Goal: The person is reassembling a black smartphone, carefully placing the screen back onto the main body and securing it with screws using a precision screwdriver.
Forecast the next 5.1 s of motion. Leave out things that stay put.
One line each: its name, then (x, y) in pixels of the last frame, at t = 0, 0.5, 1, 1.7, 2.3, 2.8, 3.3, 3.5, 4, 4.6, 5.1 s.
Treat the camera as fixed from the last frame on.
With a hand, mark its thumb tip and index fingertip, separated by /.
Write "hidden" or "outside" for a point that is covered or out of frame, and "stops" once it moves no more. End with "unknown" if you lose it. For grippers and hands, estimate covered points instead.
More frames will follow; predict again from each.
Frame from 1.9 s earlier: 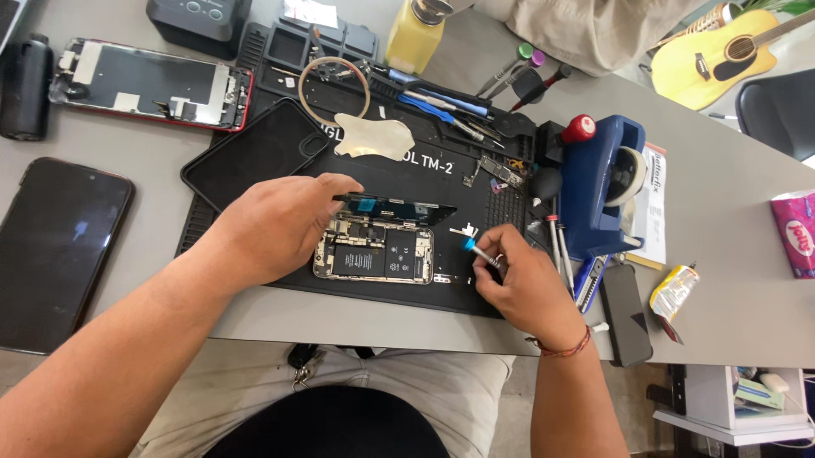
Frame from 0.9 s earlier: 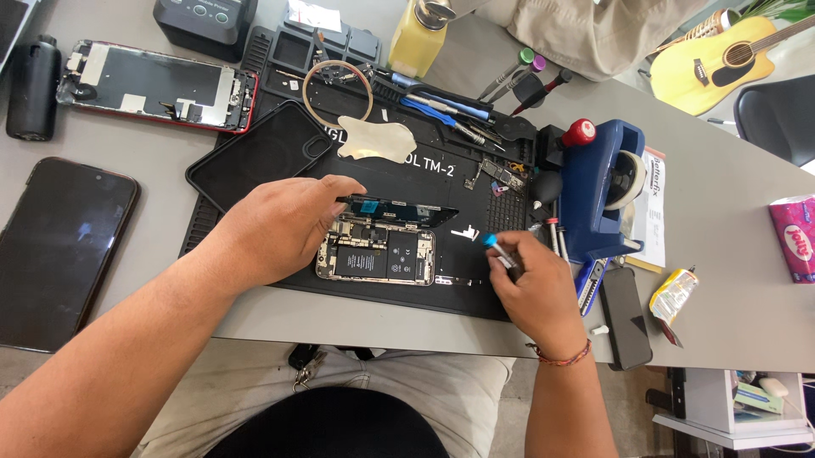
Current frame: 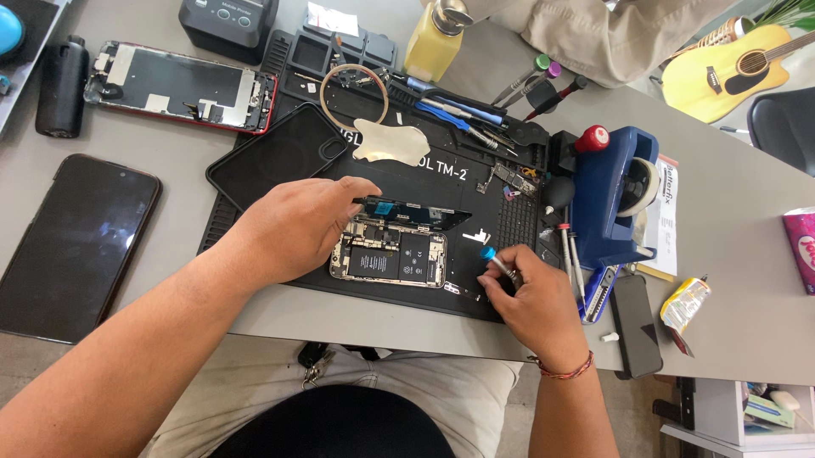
precision screwdriver with blue cap: (502, 266) (477, 268) (401, 251) (385, 249) (507, 268) (509, 272) (496, 298) (403, 293) (395, 290) stops
left hand: (355, 206)/(373, 191) (355, 208)/(373, 193) (354, 209)/(374, 191) (354, 208)/(373, 191) (354, 210)/(372, 189) (353, 205)/(371, 192) (357, 209)/(374, 186) (343, 218)/(370, 198) stops
right hand: (490, 287)/(491, 274) (468, 279)/(461, 265) (398, 257)/(397, 245) (394, 257)/(384, 232) (494, 271)/(511, 264) (498, 284)/(503, 270) (482, 304)/(482, 287) (398, 289)/(394, 261) (392, 275)/(389, 255) stops

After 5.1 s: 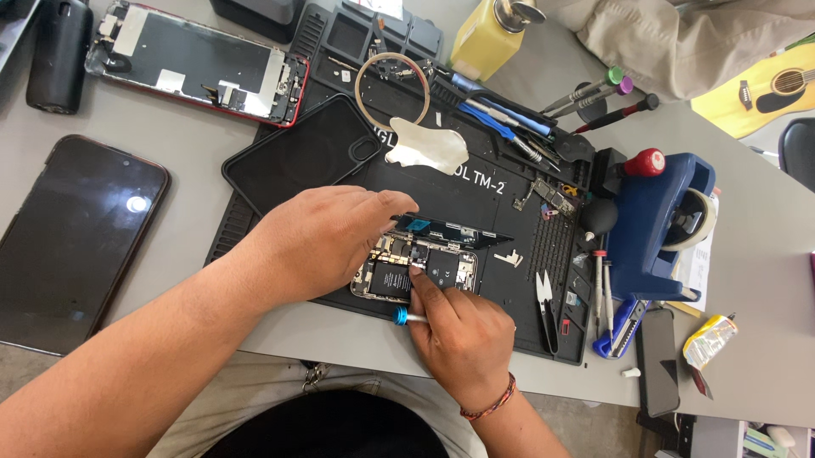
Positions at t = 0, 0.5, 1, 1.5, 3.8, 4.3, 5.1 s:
precision screwdriver with blue cap: (416, 318) (420, 324) (421, 325) (467, 288) hidden hidden hidden
left hand: (369, 238)/(409, 215) (368, 240)/(407, 214) (375, 235)/(408, 213) (365, 237)/(406, 215) (389, 234)/(410, 211) (382, 233)/(402, 208) (381, 233)/(403, 210)
right hand: (418, 295)/(414, 275) (421, 299)/(422, 278) (422, 309)/(420, 281) (440, 294)/(443, 290) (410, 310)/(397, 287) (398, 315)/(383, 296) (422, 348)/(421, 341)

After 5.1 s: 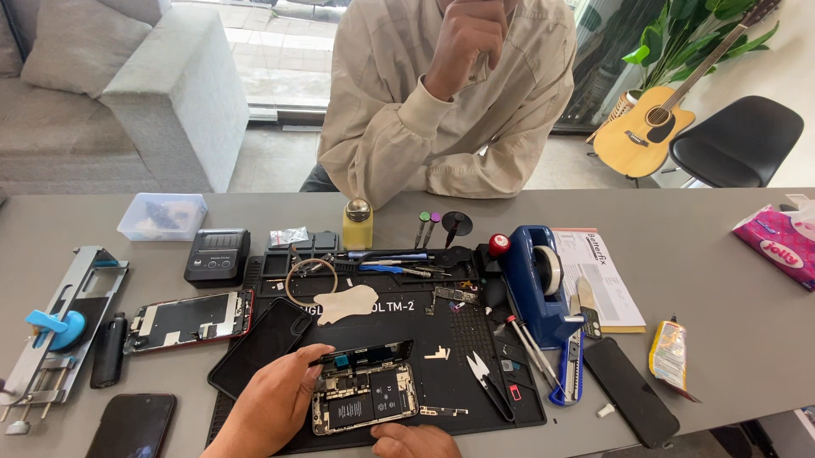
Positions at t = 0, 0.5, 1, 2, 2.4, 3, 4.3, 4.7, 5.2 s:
precision screwdriver with blue cap: hidden hidden hidden hidden hidden outside outside (485, 407) (463, 393)
right hand: outside/(380, 456) outside/(379, 452) (392, 457)/(381, 452) outside/(375, 450) (387, 457)/(377, 448) outside/(376, 455) (389, 457)/(374, 448) (488, 411)/(474, 390) (459, 406)/(455, 382)

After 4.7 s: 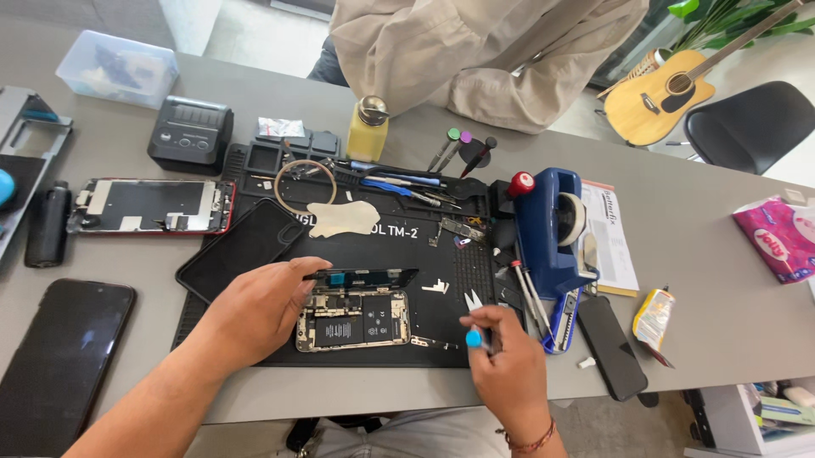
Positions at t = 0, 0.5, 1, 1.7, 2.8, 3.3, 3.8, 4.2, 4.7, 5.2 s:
precision screwdriver with blue cap: (481, 341) (457, 324) (452, 329) (449, 308) hidden hidden (570, 386) (400, 342) (367, 305) (362, 303)
right hand: (483, 345)/(472, 323) (451, 336)/(451, 312) (457, 337)/(449, 315) (453, 317)/(449, 302) (465, 452)/(466, 446) unknown

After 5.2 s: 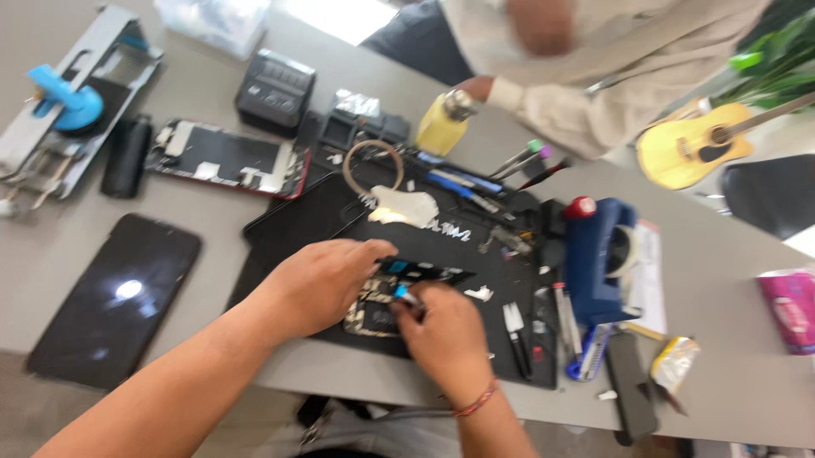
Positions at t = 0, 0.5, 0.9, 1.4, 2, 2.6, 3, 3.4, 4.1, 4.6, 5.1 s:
precision screwdriver with blue cap: (411, 299) (403, 296) (395, 297) (390, 296) (394, 297) (396, 298) (398, 300) stops

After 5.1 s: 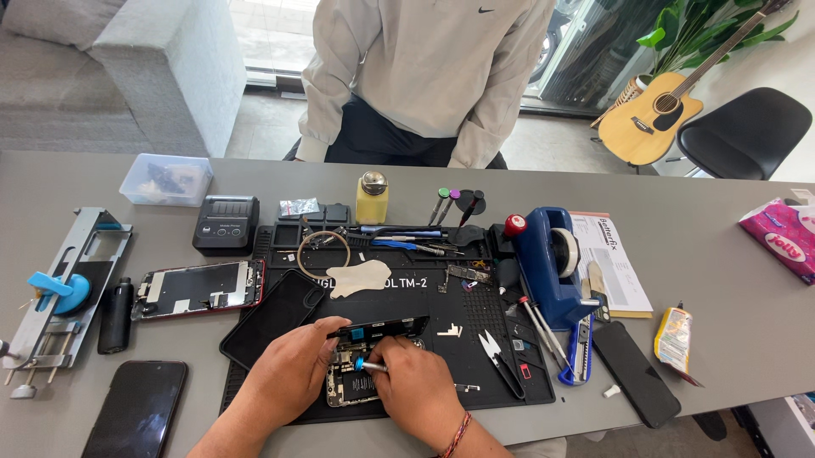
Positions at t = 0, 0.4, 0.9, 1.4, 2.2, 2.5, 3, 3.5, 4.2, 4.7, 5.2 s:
precision screwdriver with blue cap: (373, 366) (374, 365) (372, 366) (369, 364) (367, 372) (368, 369) (362, 377) (364, 380) (367, 369) (363, 383) (362, 384)

